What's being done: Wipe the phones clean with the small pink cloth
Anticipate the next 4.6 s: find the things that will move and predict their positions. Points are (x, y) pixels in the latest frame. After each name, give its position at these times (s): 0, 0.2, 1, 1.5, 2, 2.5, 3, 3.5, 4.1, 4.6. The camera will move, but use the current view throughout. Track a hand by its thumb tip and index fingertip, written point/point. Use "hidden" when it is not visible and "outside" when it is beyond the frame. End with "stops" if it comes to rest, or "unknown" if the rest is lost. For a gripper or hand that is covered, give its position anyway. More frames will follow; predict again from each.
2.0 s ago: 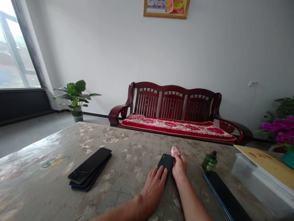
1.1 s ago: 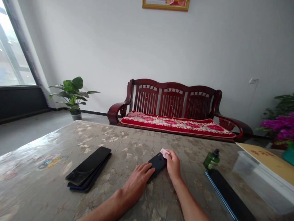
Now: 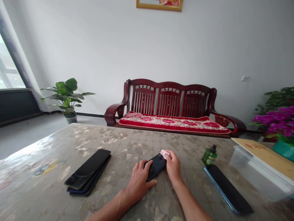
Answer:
dark blue smartphone: (154, 167) (155, 167) (159, 168) (156, 166) (161, 166) stops
small pink cloth: (164, 153) (166, 155) (170, 155) (166, 155) (148, 161) (147, 161) (161, 159) (166, 158) (161, 159) (168, 161)
left hand: (152, 181)/(153, 162) (153, 178)/(154, 163) (150, 178)/(159, 165) (148, 176)/(150, 158) (149, 176)/(149, 161) (149, 175)/(149, 161) (149, 178)/(149, 160) (149, 176)/(149, 160) stops
right hand: (167, 154)/(164, 152) (169, 155)/(166, 153) (173, 155)/(170, 153) (170, 157)/(165, 155) (152, 163)/(147, 162) (152, 163)/(147, 162) (162, 161)/(158, 161) (169, 161)/(163, 159) (163, 162)/(159, 161) (172, 165)/(165, 162)

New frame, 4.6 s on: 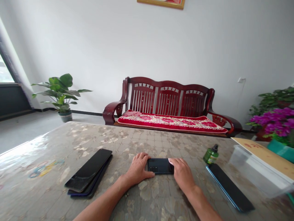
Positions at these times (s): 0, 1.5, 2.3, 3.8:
small pink cloth: (170, 161) (162, 166) (162, 164) (170, 164)
right hand: (175, 165)/(167, 162) (164, 168)/(159, 169) (166, 167)/(160, 166) (172, 167)/(167, 167)

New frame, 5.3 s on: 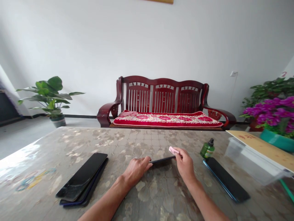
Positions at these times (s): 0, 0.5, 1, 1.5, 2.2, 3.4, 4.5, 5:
small pink cloth: (173, 150) (164, 152) (165, 151) (168, 150) (169, 150) (174, 149) (165, 150) (166, 148)
left hand: (150, 162)/(149, 164) (149, 162)/(149, 161) (150, 162)/(151, 161) (152, 163)/(153, 162) (150, 162)/(151, 160) (148, 159)/(148, 160) (157, 155)/(160, 156) (155, 155)/(158, 155)
right hand: (177, 151)/(173, 149) (168, 156)/(162, 152) (167, 155)/(162, 151) (171, 154)/(165, 149) (170, 153)/(165, 150) (176, 153)/(173, 147) (171, 155)/(166, 148) (171, 155)/(165, 147)

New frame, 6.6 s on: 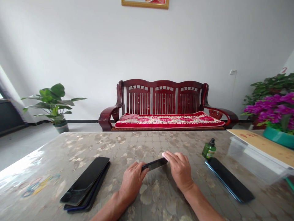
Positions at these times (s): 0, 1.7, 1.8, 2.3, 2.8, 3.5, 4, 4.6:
dark blue smartphone: (154, 165) (157, 165) (154, 164) (162, 170) (217, 168) (223, 175) (221, 175) (230, 179)
small pink cloth: (164, 155) (168, 166) stops
left hand: (146, 167)/(146, 169) (151, 171)/(152, 170) (151, 171)/(152, 170) (160, 191)/(163, 173) (155, 192)/(163, 178) (156, 193)/(164, 187) (157, 193)/(165, 189) (159, 197)/(168, 192)

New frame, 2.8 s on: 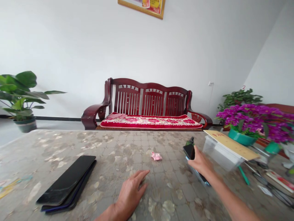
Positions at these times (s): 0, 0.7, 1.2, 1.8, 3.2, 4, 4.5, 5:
dark blue smartphone: (194, 160) (198, 166) (197, 166) (201, 167) stops
small pink cloth: (156, 157) (156, 157) (156, 157) (156, 157) (159, 154) (163, 154) (161, 155) (159, 156)
black smartphone: (68, 179) (68, 179) (68, 179) (68, 179) (73, 172) (141, 162) (145, 166) (144, 168)
left hand: (142, 185)/(150, 172) (143, 186)/(150, 180) (144, 186)/(151, 182) (146, 188)/(154, 183) (86, 167)/(81, 154) (146, 167)/(143, 153) (151, 160)/(148, 159) (156, 156)/(153, 162)
right hand: (191, 160)/(192, 148) (194, 166)/(196, 160) (190, 164)/(193, 155) (157, 156)/(157, 156) (157, 156)/(158, 156) (162, 155)/(158, 151) (161, 156)/(156, 151) (155, 157)/(151, 153)

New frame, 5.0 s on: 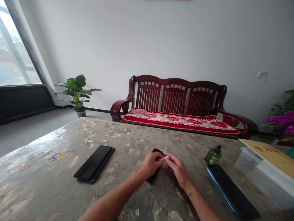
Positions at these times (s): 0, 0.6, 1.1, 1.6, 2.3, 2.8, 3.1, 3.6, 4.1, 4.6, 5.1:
small pink cloth: (165, 161) (168, 157) (157, 159) (154, 159) (154, 156) (156, 159) (158, 153) (159, 152) (157, 158) (153, 159) (151, 158)
left hand: (167, 158)/(164, 164) (153, 178)/(157, 165) (150, 191)/(158, 178) (152, 190)/(158, 180) stops
right hand: (166, 158)/(163, 153) (170, 156)/(169, 155) (163, 161)/(158, 160) (159, 162)/(154, 164) (159, 160)/(154, 160) (163, 162)/(157, 163) (164, 156)/(159, 157) (165, 155)/(160, 156) (162, 161)/(158, 162) (159, 162)/(154, 164) (157, 161)/(153, 164)

